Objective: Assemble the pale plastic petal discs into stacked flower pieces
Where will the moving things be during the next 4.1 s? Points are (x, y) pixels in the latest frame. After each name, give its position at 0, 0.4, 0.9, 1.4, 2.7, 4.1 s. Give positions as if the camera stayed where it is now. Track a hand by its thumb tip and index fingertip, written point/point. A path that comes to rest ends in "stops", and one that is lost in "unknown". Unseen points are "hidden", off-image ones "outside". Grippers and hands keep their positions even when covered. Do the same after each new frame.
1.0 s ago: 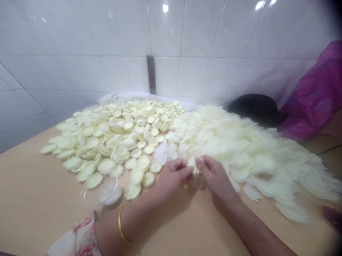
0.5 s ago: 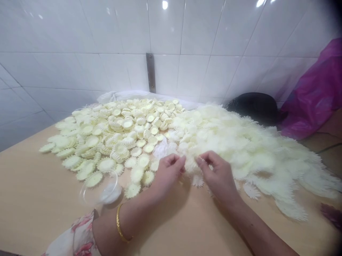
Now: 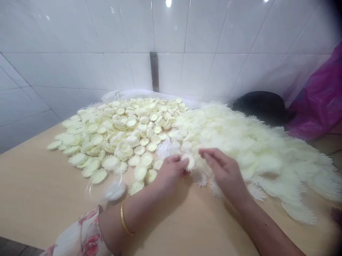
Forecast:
small stack of pale petal discs: (189, 162) (188, 170) (191, 162) (191, 170) (189, 164) (197, 156)
left hand: (193, 160)/(189, 162) (194, 159)/(186, 167) (193, 160)/(191, 168) (190, 162)/(190, 165) (197, 165)/(184, 170) (195, 158)/(196, 165)
right hand: (203, 156)/(196, 154) (190, 167)/(189, 164) (193, 163)/(191, 166) (197, 166)/(194, 175) (194, 162)/(195, 166) (205, 152)/(206, 160)

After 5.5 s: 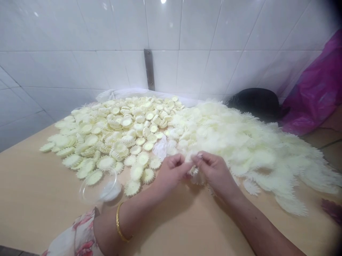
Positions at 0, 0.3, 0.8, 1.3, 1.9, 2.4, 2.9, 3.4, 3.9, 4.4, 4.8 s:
small stack of pale petal discs: (193, 165) (195, 163) (191, 164) (184, 163) (194, 164) (192, 161) (196, 166) (192, 160) (187, 162) (192, 164) (195, 159)
left hand: (194, 163)/(187, 172) (194, 161)/(189, 171) (192, 161)/(188, 167) (189, 157)/(182, 166) (194, 169)/(189, 170) (191, 166)/(187, 161) (193, 161)/(192, 168) (188, 152)/(188, 159) (189, 157)/(178, 166) (193, 160)/(185, 165) (193, 160)/(186, 165)
right hand: (193, 156)/(199, 168) (199, 151)/(203, 166) (226, 146)/(226, 131) (188, 164)/(187, 166) (202, 150)/(205, 159) (197, 153)/(200, 164) (194, 154)/(198, 167) (197, 153)/(201, 164) (194, 153)/(193, 162) (193, 156)/(195, 164) (198, 153)/(201, 161)

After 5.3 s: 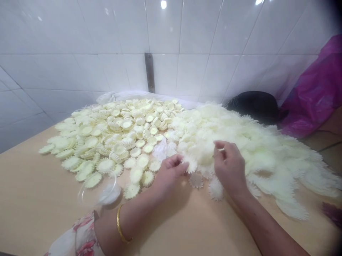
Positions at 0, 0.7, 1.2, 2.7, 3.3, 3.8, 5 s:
left hand: (192, 164)/(187, 166) (190, 161)/(192, 163) (179, 151)/(184, 160) (190, 161)/(187, 169) (194, 165)/(187, 170) (184, 159)/(179, 167) (189, 160)/(184, 173)
right hand: (217, 149)/(214, 145) (187, 166)/(185, 164) (192, 159)/(193, 169) (192, 165)/(188, 169) (202, 160)/(200, 165) (218, 151)/(214, 155) (197, 161)/(195, 165)

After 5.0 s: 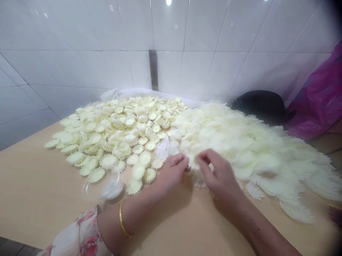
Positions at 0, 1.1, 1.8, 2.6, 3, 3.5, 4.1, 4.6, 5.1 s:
left hand: (192, 158)/(186, 171) (191, 161)/(186, 163) (195, 163)/(194, 167) (191, 159)/(187, 167) (199, 162)/(193, 170) (195, 163)/(190, 170) (195, 165)/(191, 171) (195, 163)/(189, 169) (196, 162)/(190, 161)
right hand: (200, 159)/(198, 163) (196, 159)/(204, 170) (196, 164)/(203, 172) (198, 156)/(202, 166) (197, 158)/(200, 166) (206, 150)/(205, 160) (198, 156)/(202, 167) (195, 161)/(196, 161) (198, 155)/(201, 168)

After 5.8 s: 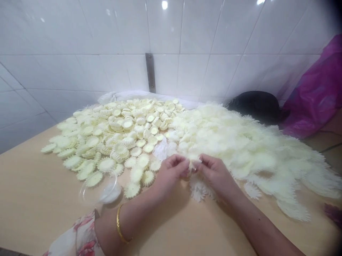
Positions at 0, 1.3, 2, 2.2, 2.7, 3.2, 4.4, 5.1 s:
small stack of pale petal discs: (193, 162) (188, 167) (192, 165) (192, 167) (187, 167) (185, 168) (194, 174) (193, 168)
left hand: (192, 161)/(189, 166) (190, 160)/(183, 166) (194, 162)/(186, 165) (192, 162)/(184, 166) (193, 159)/(188, 166) (184, 155)/(186, 167) (193, 173)/(185, 174) (198, 168)/(192, 171)
right hand: (193, 161)/(200, 172) (191, 162)/(194, 171) (195, 158)/(199, 169) (194, 160)/(195, 168) (188, 165)/(189, 162) (191, 167)/(188, 172) (226, 145)/(225, 152) (194, 161)/(195, 168)

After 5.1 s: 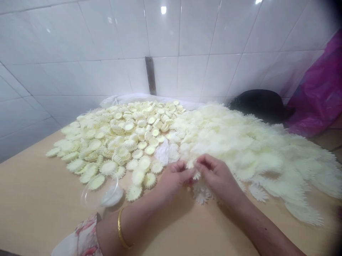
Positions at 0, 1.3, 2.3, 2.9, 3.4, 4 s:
left hand: (200, 170)/(194, 173) (189, 157)/(188, 170) (196, 169)/(193, 174) (194, 165)/(191, 171) (193, 163)/(195, 170) (190, 162)/(187, 157)
right hand: (196, 163)/(197, 169) (198, 162)/(199, 169) (196, 158)/(205, 171) (194, 162)/(201, 172) (194, 165)/(206, 172) (194, 164)/(194, 172)

